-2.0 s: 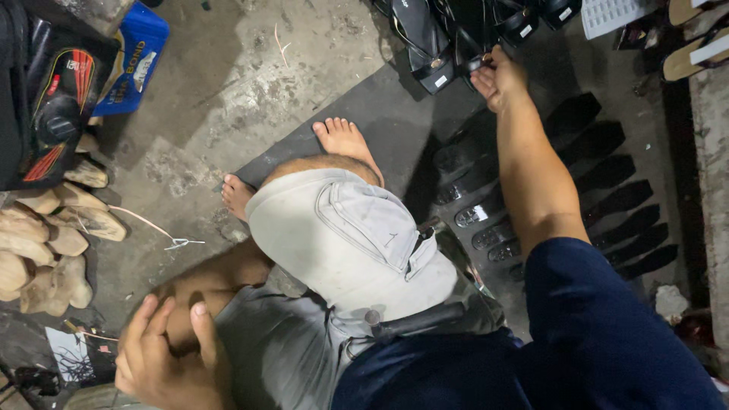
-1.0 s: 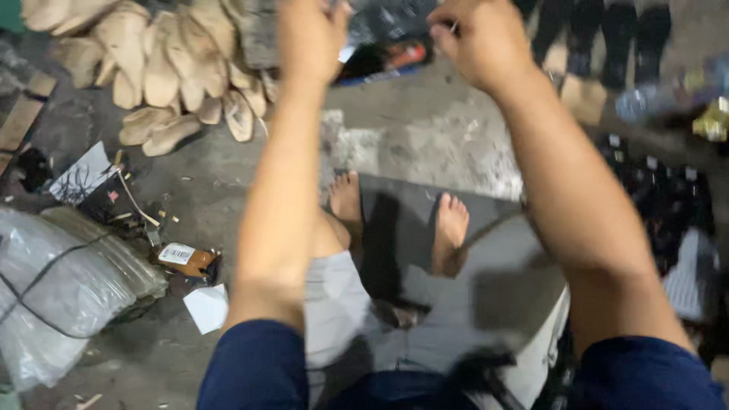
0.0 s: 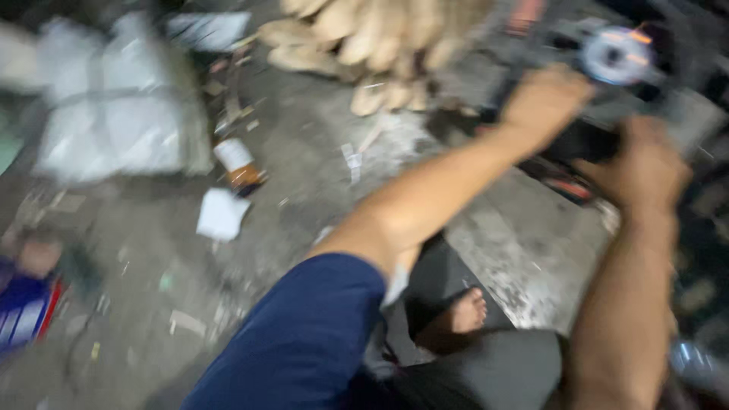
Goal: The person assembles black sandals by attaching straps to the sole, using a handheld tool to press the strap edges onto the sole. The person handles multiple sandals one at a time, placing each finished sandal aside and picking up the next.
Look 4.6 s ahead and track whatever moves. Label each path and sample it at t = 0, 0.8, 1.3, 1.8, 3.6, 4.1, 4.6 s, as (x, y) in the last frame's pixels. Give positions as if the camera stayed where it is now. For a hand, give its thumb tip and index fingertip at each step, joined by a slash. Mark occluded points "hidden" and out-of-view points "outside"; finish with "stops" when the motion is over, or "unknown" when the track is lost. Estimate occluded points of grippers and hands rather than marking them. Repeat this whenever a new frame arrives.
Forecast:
black rubber outsole: (583, 139) (589, 167) (591, 160) (638, 142) (716, 88) (571, 374) (542, 331)
left hand: (574, 97)/(573, 92) (585, 124)/(583, 118) unknown
right hand: (585, 168)/(623, 142) (572, 183)/(599, 166) (582, 182)/(603, 171) (658, 173)/(669, 172) outside outside outside

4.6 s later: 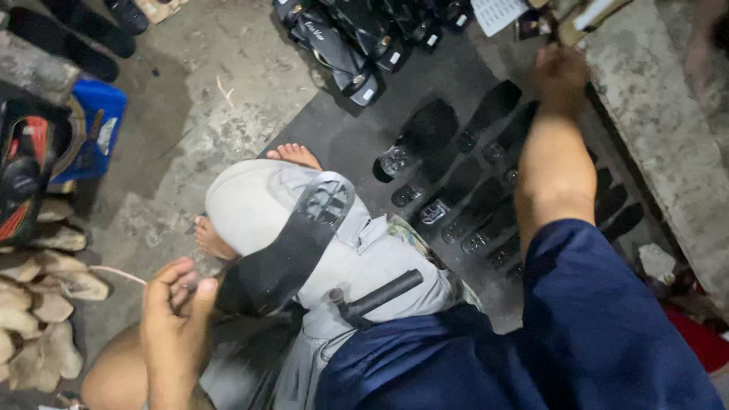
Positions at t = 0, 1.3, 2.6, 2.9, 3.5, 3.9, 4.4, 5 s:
black rubber outsole: (290, 251) (221, 361) (221, 361) (221, 361) (245, 324) (243, 316) (384, 213) (240, 370)
black strapped sandal with tan underside: (592, 16) outside outside outside outside outside outside outside
left hand: (211, 283)/(189, 263) (181, 264)/(53, 241) (239, 215)/(188, 188) (55, 241)/outside (192, 377)/(108, 358) (252, 350)/(159, 366) (241, 374)/(161, 347) (198, 386)/(155, 358)
right hand: (570, 30)/(567, 29) (101, 211)/(84, 193) outside outside (326, 224)/(327, 206) (320, 205)/(323, 189) (439, 119)/(436, 117) (343, 242)/(318, 220)

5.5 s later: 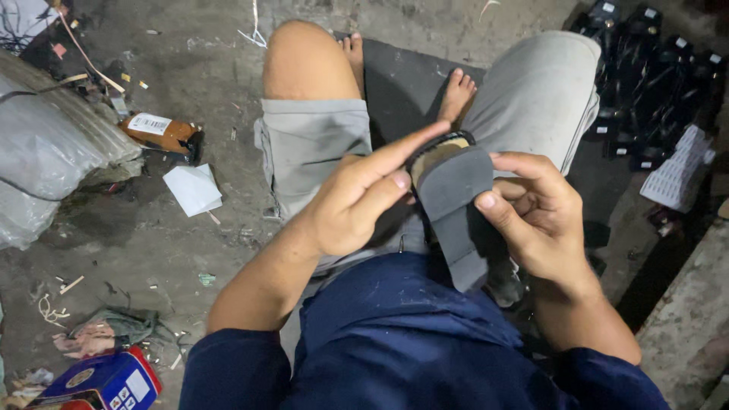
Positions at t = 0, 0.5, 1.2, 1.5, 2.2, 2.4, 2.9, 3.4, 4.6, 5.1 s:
black rubber outsole: (458, 214) (455, 208) (430, 209) (489, 169) (491, 182) (490, 190) (482, 208) (492, 197) (471, 222) (459, 224)
black strapped sandal with tan underside: (439, 159) (440, 153) (419, 189) (499, 127) (477, 145) (483, 148) (497, 138) (476, 173) (483, 196) (468, 206)
left hand: (406, 174)/(440, 123) (420, 196)/(437, 132) (399, 162)/(404, 140) (390, 192)/(371, 140) (457, 237)/(444, 182) (465, 223)/(445, 171) (476, 201)/(450, 133) (466, 213)/(454, 158) (466, 222)/(468, 189) (447, 233)/(445, 200)
right hand: (485, 201)/(493, 163) (477, 197)/(486, 156) (468, 245)/(469, 202) (568, 166)/(586, 148) (514, 150)/(543, 135) (523, 165)/(560, 145) (520, 175)/(535, 141) (531, 176)/(541, 173) (498, 229)/(511, 202) (510, 214)/(520, 178)

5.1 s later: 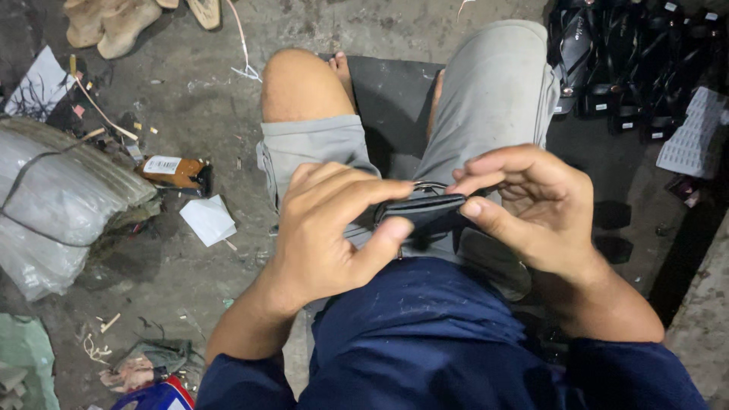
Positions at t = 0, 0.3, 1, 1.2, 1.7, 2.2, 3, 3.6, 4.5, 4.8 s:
black rubber outsole: (427, 219) (434, 218) (422, 157) (409, 156) (426, 154) (437, 146) (446, 160) (610, 255) (434, 186) (450, 163)
black strapped sandal with tan underside: (424, 199) (430, 196) (420, 181) (412, 177) (424, 170) (435, 157) (445, 168) (609, 268) (414, 211) (416, 221)
left hand: (402, 228)/(395, 196) (428, 212)/(421, 194) (359, 144)/(332, 121) (476, 190)/(480, 151) (486, 167)/(487, 150) (496, 164)/(487, 147) (485, 183)/(476, 160) (559, 288)/(577, 239) (417, 235)/(397, 200) (434, 234)/(409, 207)
right hand: (472, 202)/(475, 166) (451, 203)/(447, 191) (496, 188)/(506, 156) (480, 188)/(496, 155) (492, 184)/(498, 161) (516, 164)/(513, 151) (534, 174)/(525, 164) (699, 308)/(691, 259) (423, 221)/(423, 188) (426, 221)/(429, 204)

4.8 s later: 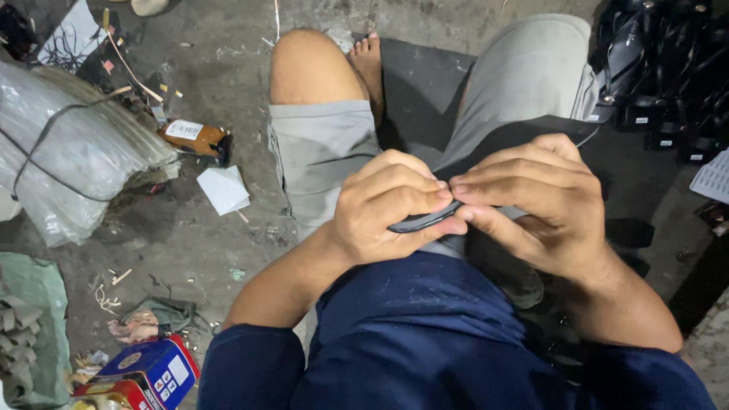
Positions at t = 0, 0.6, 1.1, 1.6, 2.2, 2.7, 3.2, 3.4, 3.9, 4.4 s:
black rubber outsole: (496, 154) (490, 151) (470, 165) (469, 165) (466, 163) hidden hidden hidden hidden hidden
black strapped sandal with tan underside: (450, 211) (444, 211) (439, 219) (433, 218) (435, 210) (492, 108) (423, 144) (433, 122) (430, 121) (433, 151)
left hand: (467, 227)/(446, 196) (444, 220)/(447, 194) (414, 233)/(420, 209) (431, 244)/(413, 211) (418, 228)/(409, 196) (445, 198)/(438, 164) (432, 181)/(432, 164) (429, 189)/(428, 178) (428, 190)/(427, 179) (404, 184)/(409, 149)
right hand: (460, 212)/(466, 195) (462, 210)/(471, 192) (463, 211)/(474, 193) (458, 214)/(468, 195) (457, 214)/(472, 190) (496, 152)/(500, 151) (446, 198)/(444, 181) (449, 187)/(452, 165) (451, 188)/(450, 160) (462, 196)/(464, 190)

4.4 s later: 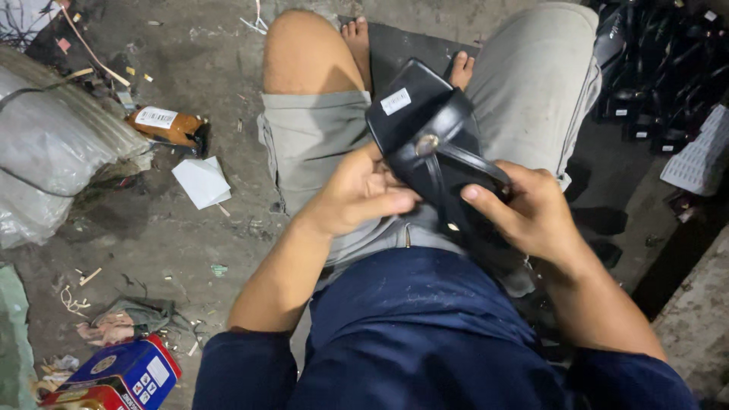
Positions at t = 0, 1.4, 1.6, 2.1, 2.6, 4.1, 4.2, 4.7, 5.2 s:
black rubber outsole: hidden (409, 194) (419, 186) (430, 193) (431, 199) (425, 191) (425, 189) (449, 175) (457, 189)
black strapped sandal with tan underside: (435, 148) (390, 179) (400, 178) (413, 185) (413, 188) (405, 187) (406, 185) (429, 169) (437, 185)
black-handled hammer: hidden (535, 212) (542, 246) (494, 266) (494, 264) (496, 207) (497, 208) (532, 187) (544, 217)
left hand: (407, 184)/(412, 146) (422, 202)/(391, 101) (403, 263)/(404, 122) (423, 263)/(415, 136) (424, 253)/(415, 139) (417, 206)/(405, 100) (420, 201)/(407, 97) (438, 184)/(433, 101) (453, 228)/(457, 159)
right hand: (464, 194)/(465, 187) (516, 228)/(522, 189) (498, 250)/(496, 230) (447, 275)/(448, 265) (448, 268)/(448, 259) (442, 208)/(445, 197) (442, 202)/(446, 193) (480, 195)/(482, 181) (485, 232)/(487, 221)

